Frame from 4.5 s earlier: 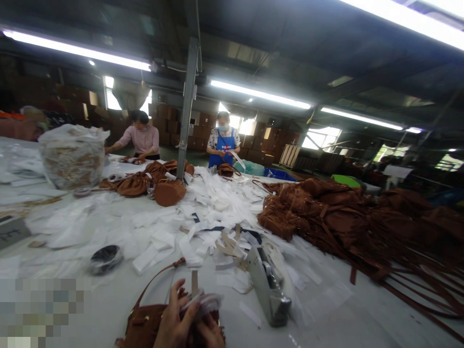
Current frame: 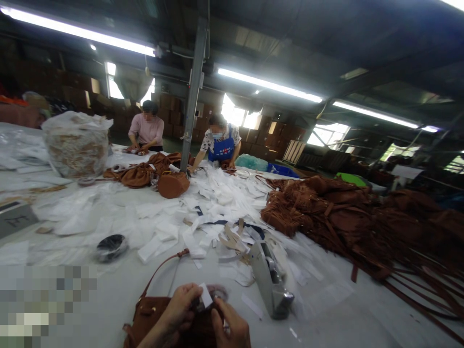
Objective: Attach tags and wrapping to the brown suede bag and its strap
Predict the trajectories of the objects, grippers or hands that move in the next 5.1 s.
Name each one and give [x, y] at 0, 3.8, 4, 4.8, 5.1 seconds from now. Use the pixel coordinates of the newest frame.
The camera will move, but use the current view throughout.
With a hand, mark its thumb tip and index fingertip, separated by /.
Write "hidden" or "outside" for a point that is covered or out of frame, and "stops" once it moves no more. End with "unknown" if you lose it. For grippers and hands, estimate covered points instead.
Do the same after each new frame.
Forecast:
left hand: [206, 283]/[199, 294] [215, 296]/[217, 301] [211, 298]/[213, 302] [207, 291]/[203, 306] [206, 291]/[201, 307]

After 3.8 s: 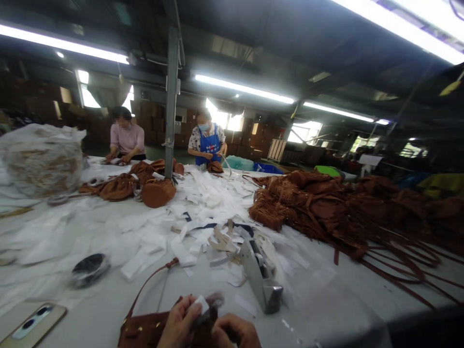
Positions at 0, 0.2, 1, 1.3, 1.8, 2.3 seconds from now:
coiled strap in clear wrap: [210, 304] [210, 307] [205, 303] [205, 306] [210, 314] [202, 313]
small white paper wrap: [202, 304] [199, 308] [194, 303] [193, 310] [196, 319] [190, 312]
left hand: [203, 301]/[206, 306] [199, 304]/[202, 308] [194, 298]/[192, 314] [192, 298]/[190, 315] [194, 309]/[196, 317] [189, 301]/[187, 328]

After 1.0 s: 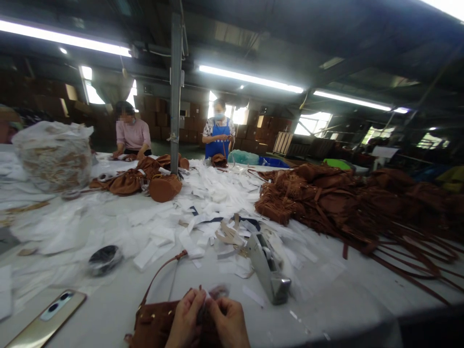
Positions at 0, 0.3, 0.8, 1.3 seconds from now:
coiled strap in clear wrap: [216, 295] [215, 298] [220, 305] [213, 304]
small white paper wrap: [205, 295] [204, 301] [207, 309] [201, 303]
left hand: [205, 290]/[203, 305] [203, 290]/[201, 306] [205, 301]/[207, 307] [200, 292]/[198, 318]
right hand: [208, 296]/[208, 315] [208, 301]/[207, 319] [210, 310]/[211, 323] [214, 313]/[209, 323]

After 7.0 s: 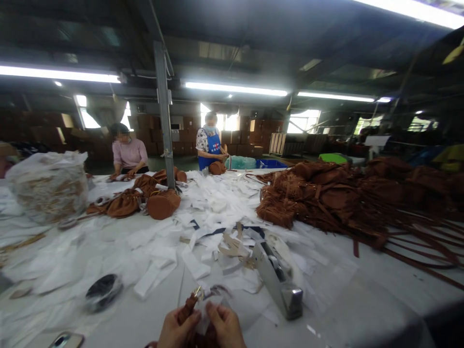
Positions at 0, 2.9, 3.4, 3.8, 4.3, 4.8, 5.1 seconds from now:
brown suede bag: [202, 341] [197, 343] [187, 341] [185, 338] [180, 340] [177, 338] [164, 345]
short brown strap with clasp: [189, 305] [198, 309] [190, 302] [188, 293] [184, 292] [181, 293] [172, 299]
clear plastic sleeve: [205, 314] [204, 294] [198, 289] [201, 281] [196, 276] [190, 275] [182, 283]
left hand: [201, 310]/[201, 314] [194, 321]/[195, 284] [191, 300]/[189, 314] [181, 292]/[188, 293] [175, 300]/[179, 296] [174, 299]/[171, 282] [168, 299]/[173, 299]

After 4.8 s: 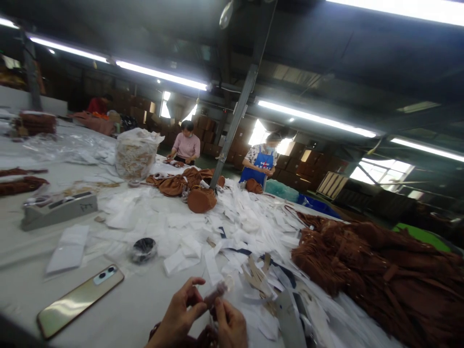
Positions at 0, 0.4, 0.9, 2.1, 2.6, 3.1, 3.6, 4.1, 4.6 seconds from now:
brown suede bag: [199, 341] [188, 338] hidden hidden hidden [161, 345] outside [199, 337] outside
short brown strap with clasp: [211, 298] [203, 299] [197, 297] [183, 306] [178, 308] [170, 315] [165, 319] [173, 310] [170, 304]
clear plastic sleeve: [223, 286] [215, 289] [210, 286] [192, 287] [185, 291] [191, 291] [189, 296] [181, 288] [180, 295]
left hand: [206, 300]/[205, 281] [201, 296]/[202, 299] [192, 303]/[191, 305] [184, 303]/[182, 304] [181, 301]/[186, 282] [159, 321]/[158, 331] [159, 323]/[168, 324] [171, 324]/[170, 323] [165, 318]/[166, 323]
right hand: [217, 297]/[212, 315] [205, 300]/[197, 319] [202, 289]/[199, 308] [187, 304]/[185, 308] [182, 303]/[180, 311] [186, 301]/[184, 310] [179, 311]/[176, 320] [170, 324]/[168, 335] [178, 317]/[173, 329]

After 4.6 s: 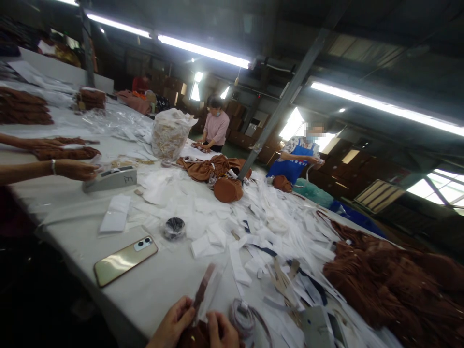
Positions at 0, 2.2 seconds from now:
brown suede bag: [194, 337] outside
short brown strap with clasp: [201, 293] [223, 287]
clear plastic sleeve: [210, 287] [231, 283]
right hand: [209, 309]/[202, 317] [223, 294]/[221, 291]

